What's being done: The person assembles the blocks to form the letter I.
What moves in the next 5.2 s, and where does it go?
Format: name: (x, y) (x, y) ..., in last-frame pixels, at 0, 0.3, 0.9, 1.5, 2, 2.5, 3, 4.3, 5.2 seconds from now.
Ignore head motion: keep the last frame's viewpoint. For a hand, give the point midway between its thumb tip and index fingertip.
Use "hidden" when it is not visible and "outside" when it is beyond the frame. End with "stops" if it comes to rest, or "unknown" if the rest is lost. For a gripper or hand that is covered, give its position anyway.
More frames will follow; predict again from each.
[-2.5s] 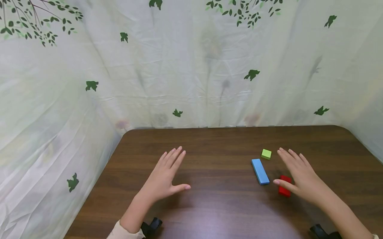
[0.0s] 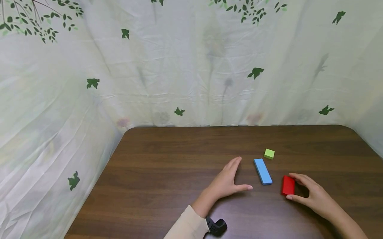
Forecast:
blue rectangular block: (263, 171) (263, 171) (263, 171) (264, 171) (263, 170) (263, 167) (262, 167) (241, 175) (233, 179)
left hand: (240, 171) (246, 171) (253, 171) (256, 170) (256, 169) (257, 167) (255, 168) (234, 176) (226, 178)

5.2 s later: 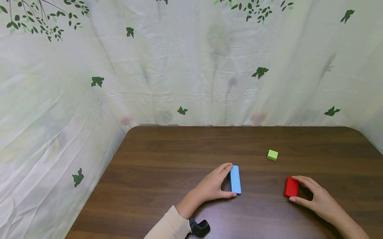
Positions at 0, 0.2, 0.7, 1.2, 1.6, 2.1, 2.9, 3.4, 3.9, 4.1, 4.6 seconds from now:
red rectangular block: (292, 187) (292, 187) (292, 187) (291, 186) (287, 185) (273, 183) (256, 186) (249, 190) (245, 195) (244, 198) (242, 201)
right hand: (284, 187) (284, 187) (284, 187) (284, 187) (279, 186) (266, 184) (249, 187) (241, 191) (238, 197) (238, 199) (236, 202)

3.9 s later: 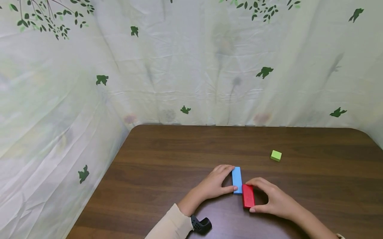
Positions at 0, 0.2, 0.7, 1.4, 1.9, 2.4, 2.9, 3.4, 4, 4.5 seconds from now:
red rectangular block: (248, 196) (247, 198) (245, 202) (243, 206) (243, 207) (242, 208) (241, 206) stops
right hand: (241, 197) (241, 200) (239, 203) (236, 207) (237, 207) (237, 207) (236, 206) stops

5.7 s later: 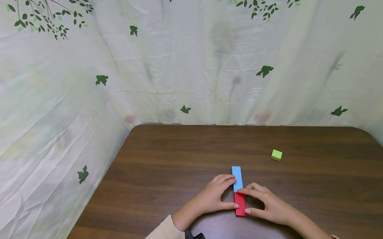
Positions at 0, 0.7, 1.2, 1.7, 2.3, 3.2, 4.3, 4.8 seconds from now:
small lime green block: (276, 155) (276, 155) (276, 155) (276, 155) (276, 155) (277, 155) (272, 154) (264, 153)
right hand: (236, 201) (241, 186) (246, 172) (253, 161) (265, 152) (271, 153) (266, 154) (258, 153)

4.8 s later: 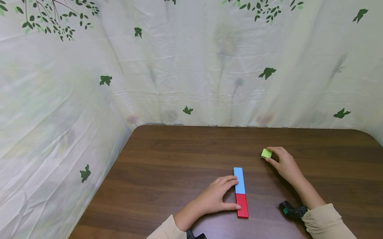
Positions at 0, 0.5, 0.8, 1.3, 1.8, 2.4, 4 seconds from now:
small lime green block: (266, 154) (257, 154) (253, 155) (247, 156) (242, 157) (239, 159) (237, 160)
right hand: (260, 154) (252, 154) (247, 155) (240, 156) (235, 156) (233, 158) (231, 158)

